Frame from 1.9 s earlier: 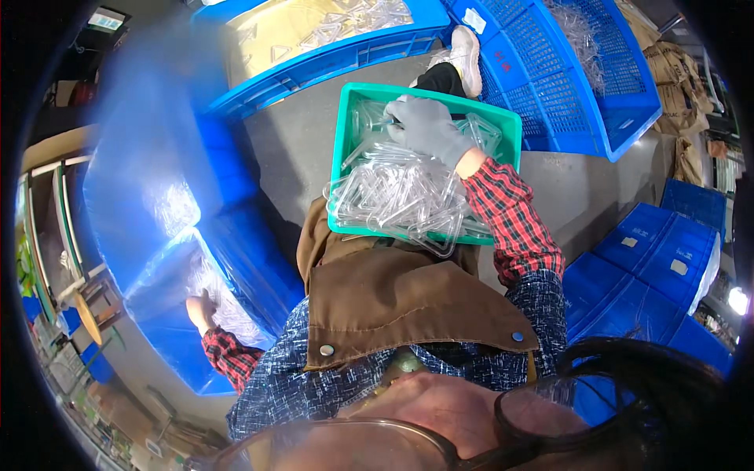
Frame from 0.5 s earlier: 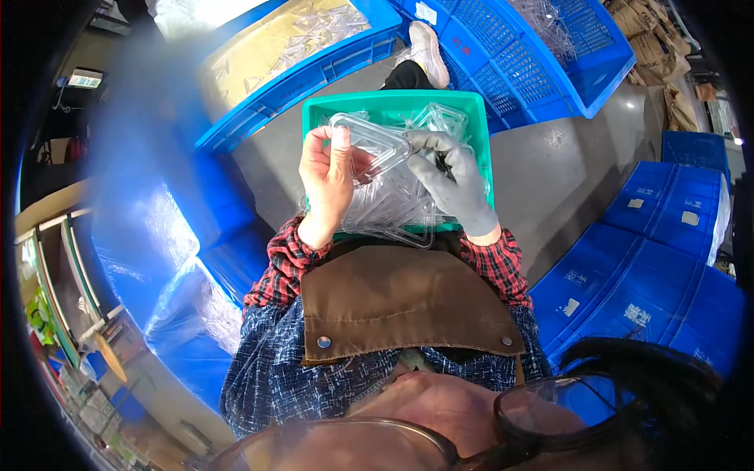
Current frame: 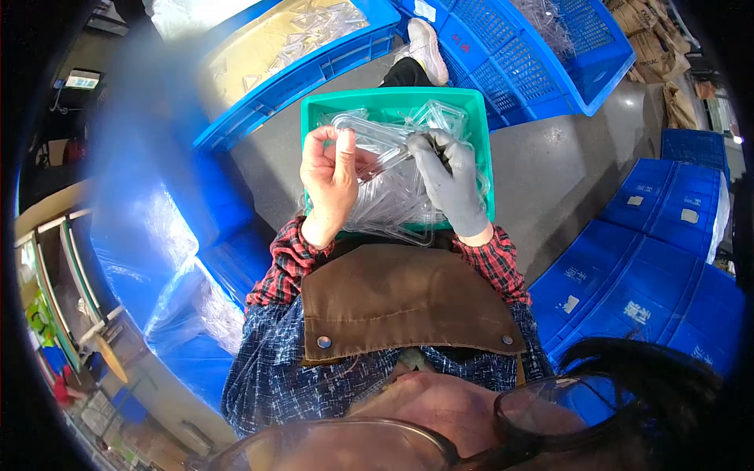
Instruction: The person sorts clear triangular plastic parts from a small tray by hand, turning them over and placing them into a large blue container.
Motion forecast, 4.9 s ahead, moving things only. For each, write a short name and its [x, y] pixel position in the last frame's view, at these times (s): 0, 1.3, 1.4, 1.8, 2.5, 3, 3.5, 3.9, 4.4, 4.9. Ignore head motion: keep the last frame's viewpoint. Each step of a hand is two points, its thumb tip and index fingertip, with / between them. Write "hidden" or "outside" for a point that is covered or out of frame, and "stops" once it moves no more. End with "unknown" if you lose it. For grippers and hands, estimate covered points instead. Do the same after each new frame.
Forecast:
black-handled trimming knife: [438, 150] [412, 105] [432, 120] [451, 153] [440, 146] [437, 150] [433, 154] [430, 157] [426, 143] [422, 131]
clear triangular plastic part: hidden [357, 111] [363, 116] [383, 121] [391, 148] [375, 156] [398, 201] [378, 146] [190, 267] hidden
left hand: [350, 135]/[341, 135] [285, 150]/[298, 148] [313, 147]/[323, 143] [333, 137]/[345, 133] [389, 175]/[379, 148] [348, 133]/[360, 145] [381, 160]/[387, 168] [350, 148]/[360, 146] [184, 269]/[188, 270] [252, 178]/[240, 166]
right hand: [411, 146]/[409, 147] [385, 119]/[386, 121] [403, 124]/[399, 128] [424, 151]/[417, 150] [409, 152]/[404, 153] [399, 180]/[401, 166] [419, 157]/[420, 148] [402, 161]/[400, 165] [353, 128]/[354, 116] [397, 140]/[403, 135]

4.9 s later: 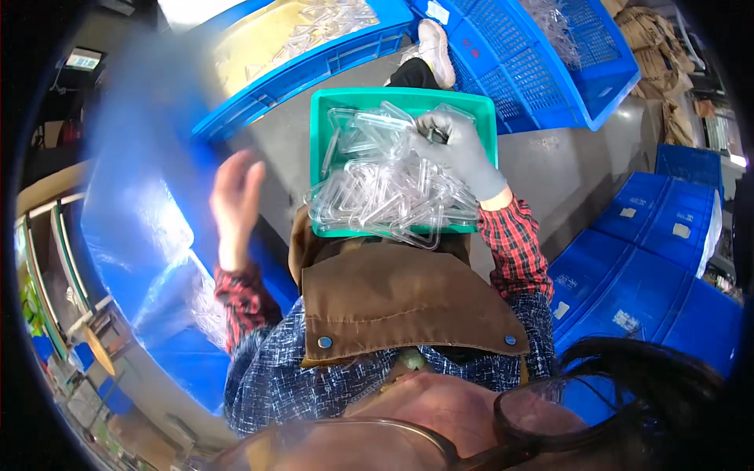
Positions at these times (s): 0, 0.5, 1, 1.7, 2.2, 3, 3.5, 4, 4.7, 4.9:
black-handled trimming knife: [438, 134] [485, 153] [480, 155] [459, 161] [457, 161] [455, 151] hidden hidden hidden hidden
clear triangular plastic part: [392, 127] [442, 136] [435, 127] [415, 134] [393, 135] [388, 130] [392, 147] [420, 201] [276, 159] [182, 258]
left hand: [257, 170]/[245, 156] [376, 162]/[382, 152] [387, 152]/[384, 144] [376, 139]/[386, 142] [374, 132]/[385, 131] [364, 129]/[375, 131] [366, 130]/[381, 143] [400, 164]/[402, 173] [255, 186]/[258, 176] [178, 267]/[181, 267]
right hand: [413, 142]/[418, 136] [469, 136]/[470, 135] [478, 125]/[479, 125] [458, 136]/[457, 126] [443, 142]/[429, 134] [433, 144]/[421, 134] [425, 149]/[421, 129] [440, 132]/[439, 118] [378, 122]/[380, 113] [386, 129]/[391, 124]

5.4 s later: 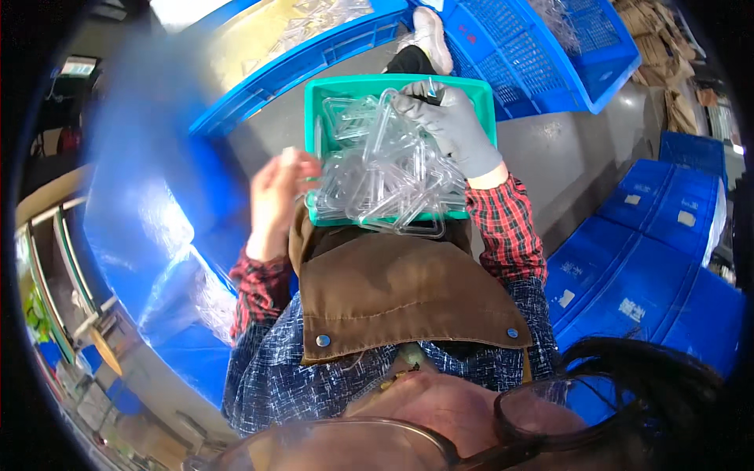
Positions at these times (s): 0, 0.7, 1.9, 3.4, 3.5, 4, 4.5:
black-handled trimming knife: [429, 99] [443, 137] hidden hidden [379, 112] hidden hidden
clear triangular plastic part: [390, 126] [376, 151] [384, 138] hidden hidden hidden hidden
clear triangular plastic part: hidden hidden hidden [337, 119] [341, 120] [371, 142] [377, 158]
left hand: [284, 153]/[301, 158] [364, 147]/[364, 148] [371, 132]/[375, 134] [206, 222]/[196, 218] [249, 173]/[240, 161] [348, 125]/[361, 138] [365, 150]/[369, 161]
right hand: [405, 104]/[399, 100] [421, 141]/[414, 128] [406, 168]/[411, 152] [343, 124]/[357, 130] [358, 124]/[364, 129] [406, 148]/[402, 129] [424, 130]/[422, 116]

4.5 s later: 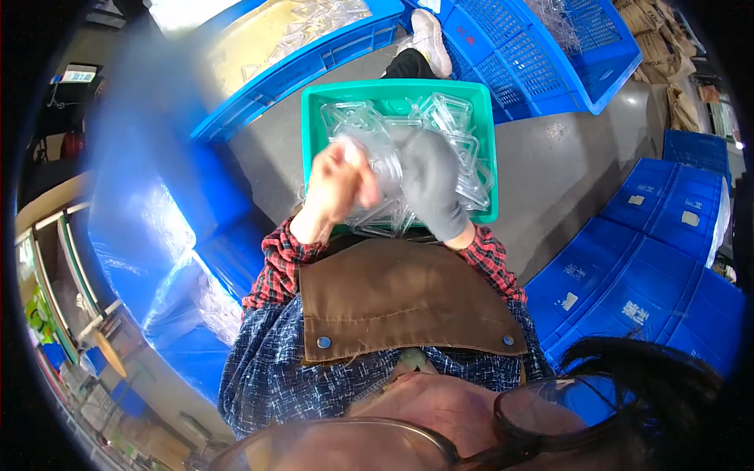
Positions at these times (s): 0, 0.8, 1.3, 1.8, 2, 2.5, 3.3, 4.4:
black-handled trimming knife: hidden [433, 98] [426, 126] [418, 161] [415, 158] [408, 151] [400, 141] [460, 148]
clear triangular plastic part: hidden [347, 122] [350, 126] [365, 138] [360, 138] [374, 143] hidden hidden
left hand: [361, 156]/[365, 167] [208, 294]/[195, 302] [341, 123]/[358, 121] [353, 129]/[349, 125] [343, 128]/[351, 144] [351, 133]/[361, 153] [184, 280]/[185, 277] [369, 124]/[373, 129]
right hand: [419, 135]/[416, 121] [375, 119]/[368, 105] [394, 173]/[389, 152] [392, 166]/[399, 161] [404, 163]/[401, 152] [397, 173]/[399, 159] [335, 176]/[325, 163] [438, 144]/[423, 136]

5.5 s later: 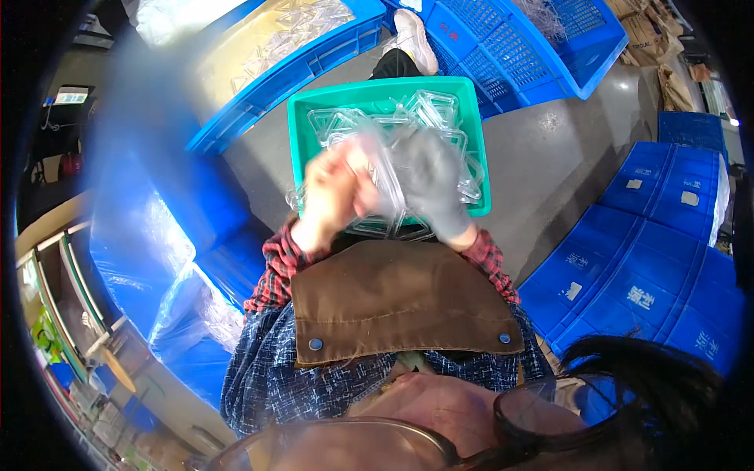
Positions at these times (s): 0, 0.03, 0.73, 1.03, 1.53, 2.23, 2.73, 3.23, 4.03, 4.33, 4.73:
black-handled trimming knife: hidden hidden [396, 124] [405, 128] [422, 137] [419, 155] [394, 170] [419, 140] [418, 187] [407, 175] hidden
clear triangular plastic part: [379, 180] [400, 211] [280, 153] [157, 246] hidden hidden hidden hidden hidden hidden hidden
clear triangular plastic part: hidden hidden hidden [337, 131] [348, 167] [360, 156] [341, 136] [366, 165] [356, 160] [362, 168] [368, 174]
left hand: [360, 153]/[371, 146] [370, 166]/[380, 154] [266, 173]/[271, 171] [153, 251]/[156, 249] [303, 143]/[341, 149] [338, 153]/[344, 152] [325, 144]/[333, 143] [330, 130]/[351, 141] [340, 145]/[350, 155] [327, 144]/[351, 164] [339, 151]/[355, 171]
right hand: [415, 143]/[414, 127] [425, 137]/[424, 120] [372, 127]/[377, 127] [336, 132]/[346, 124] [371, 177]/[352, 165] [390, 151]/[394, 121] [370, 171]/[376, 131] [396, 142]/[384, 135] [384, 189]/[373, 156] [393, 183]/[391, 152] [388, 180]/[389, 160]

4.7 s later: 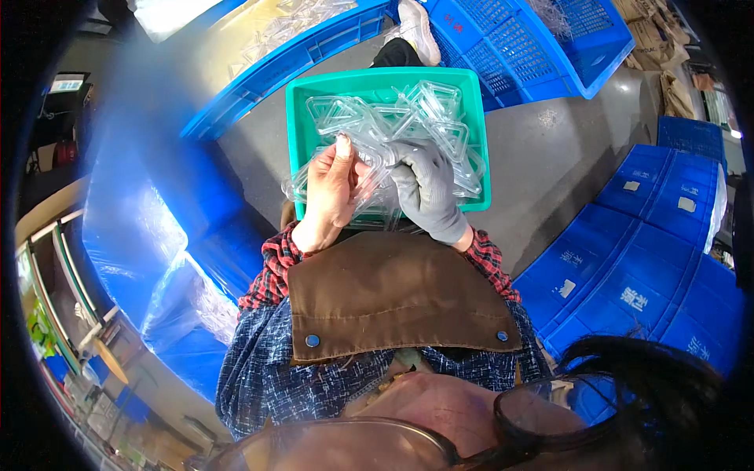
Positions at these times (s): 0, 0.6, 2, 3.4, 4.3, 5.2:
black-handled trimming knife: hidden hidden [437, 147] [405, 166] [420, 167] [390, 99]
clear triangular plastic part: [369, 162] [322, 166] hidden hidden hidden hidden
clear triangular plastic part: hidden hidden [363, 146] [372, 167] [372, 163] [154, 217]
left hand: [340, 139]/[356, 159] [288, 149]/[313, 169] [342, 144]/[352, 147] [336, 131]/[346, 143] [354, 147]/[361, 154] [152, 232]/[154, 226]
right hand: [389, 169]/[391, 149] [385, 113]/[382, 97] [415, 144]/[415, 125] [403, 169]/[399, 151] [389, 177]/[383, 172] [365, 108]/[363, 104]

